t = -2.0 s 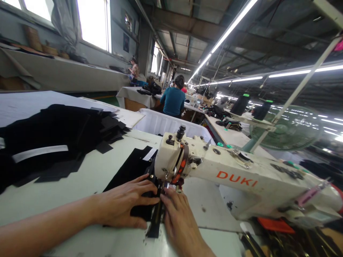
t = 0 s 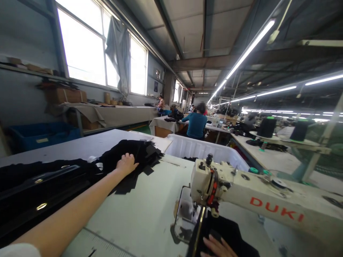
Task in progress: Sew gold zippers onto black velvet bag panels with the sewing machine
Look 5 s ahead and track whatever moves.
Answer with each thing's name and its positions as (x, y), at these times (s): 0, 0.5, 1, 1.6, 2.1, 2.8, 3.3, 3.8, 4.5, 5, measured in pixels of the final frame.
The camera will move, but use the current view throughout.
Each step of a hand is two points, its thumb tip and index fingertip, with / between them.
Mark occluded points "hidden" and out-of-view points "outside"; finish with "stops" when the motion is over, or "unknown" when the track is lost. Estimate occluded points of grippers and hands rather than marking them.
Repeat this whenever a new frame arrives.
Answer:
black velvet panel with gold zipper and leather trim: (197, 213) (217, 238) (217, 249) outside outside outside outside stops
plain black velvet panel: (128, 153) (128, 154) (133, 183) (164, 235) (163, 240) outside outside outside outside outside
left hand: (139, 162)/(137, 158) (137, 160)/(135, 157) (150, 187)/(146, 187) outside/(197, 228) (187, 231)/(197, 224) (175, 245)/(183, 233) (156, 233)/(155, 241) outside (175, 239)/(168, 224) (189, 225)/(196, 214)

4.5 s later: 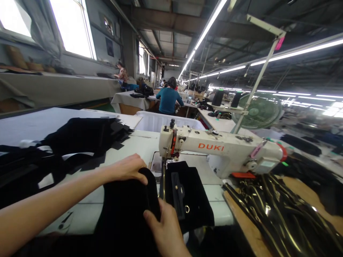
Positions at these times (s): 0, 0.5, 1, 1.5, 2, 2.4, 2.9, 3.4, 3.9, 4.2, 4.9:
black velvet panel with gold zipper and leather trim: (185, 193) (185, 193) (185, 193) (184, 182) (184, 181) (185, 181) (187, 182) (184, 180) (185, 180) (185, 180) (186, 186)
plain black velvet panel: (128, 211) (138, 198) (138, 185) (140, 178) (141, 176) (141, 172) (142, 171) (141, 174) (143, 172) (142, 173) (139, 184)
left hand: (148, 182)/(142, 176) (159, 173)/(164, 166) (159, 192)/(165, 177) (156, 192)/(165, 172) (156, 191)/(166, 171) (158, 189)/(165, 171) (158, 187)/(166, 170) (157, 190)/(166, 167) (160, 185)/(167, 165) (160, 185)/(167, 166) (151, 209)/(160, 192)
right hand: (142, 212)/(143, 204) (150, 206)/(149, 208) unknown

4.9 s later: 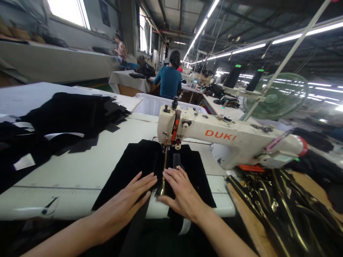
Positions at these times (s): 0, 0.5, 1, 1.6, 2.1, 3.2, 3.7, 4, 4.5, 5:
black velvet panel with gold zipper and leather trim: (186, 175) (187, 177) (186, 178) (187, 175) (186, 175) (185, 173) (184, 166) (184, 162) (185, 161) (186, 159)
plain black velvet panel: (134, 171) (132, 173) (130, 172) (131, 172) (132, 174) (135, 171) (137, 162) (138, 157) (140, 150) (143, 144)
left hand: (147, 199)/(157, 180) (146, 192)/(155, 178) (148, 197)/(158, 183) (146, 194)/(156, 183) (138, 208)/(161, 196) (141, 231)/(162, 194) unknown
right hand: (157, 200)/(161, 174) (160, 202)/(160, 179) (158, 220)/(159, 194) (162, 192)/(161, 192) (165, 200)/(158, 191) (162, 192)/(159, 196) unknown

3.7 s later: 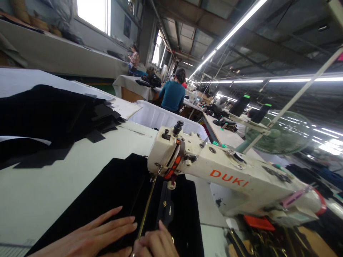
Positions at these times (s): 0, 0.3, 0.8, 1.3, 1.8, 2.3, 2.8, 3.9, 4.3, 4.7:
black velvet panel with gold zipper and leather trim: (175, 212) (175, 204) (178, 202) (178, 195) (180, 193) (180, 190) (179, 179) (179, 189) stops
plain black velvet panel: (110, 200) (114, 191) (120, 178) (127, 170) (125, 166) (126, 166) (127, 163) (125, 168) (127, 163) (128, 160)

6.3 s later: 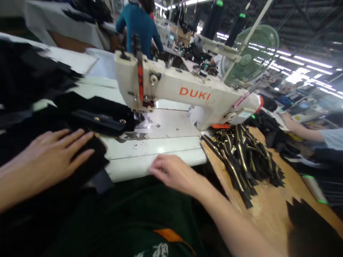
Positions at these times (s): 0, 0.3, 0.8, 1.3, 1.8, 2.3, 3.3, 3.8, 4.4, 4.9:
black velvet panel with gold zipper and leather trim: (116, 115) (117, 148) (128, 173) (120, 185) (120, 184) (120, 184) (109, 151) (112, 143) (86, 195) (83, 197)
plain black velvet panel: (76, 141) (47, 207) (31, 230) (12, 243) (16, 240) (16, 239) (24, 126) (32, 121) (88, 143) (90, 151)
right hand: (153, 169)/(153, 172) (126, 192)/(120, 190) (91, 202)/(89, 204) (90, 241)/outside (100, 225)/(93, 256) (98, 230)/outside unknown

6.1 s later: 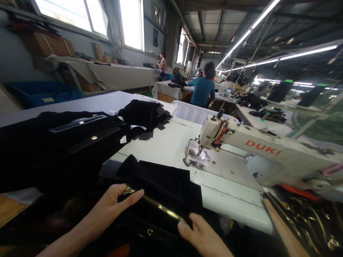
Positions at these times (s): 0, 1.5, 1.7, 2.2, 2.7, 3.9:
black velvet panel with gold zipper and leather trim: (147, 232) (164, 226) (170, 243) (155, 238) (147, 231) (156, 233)
plain black velvet panel: (163, 186) (180, 204) (182, 207) (167, 202) (164, 201) (152, 205)
left hand: (145, 192)/(137, 204) (156, 194)/(161, 187) (156, 204)/(167, 206) (152, 218)/(155, 204) (151, 208)/(149, 202) (156, 213)/(161, 199)
right hand: (178, 223)/(184, 230) (218, 253)/(215, 252) (207, 237)/(205, 211) (178, 220)/(172, 216) (177, 222)/(176, 222) (167, 217)/(165, 215)

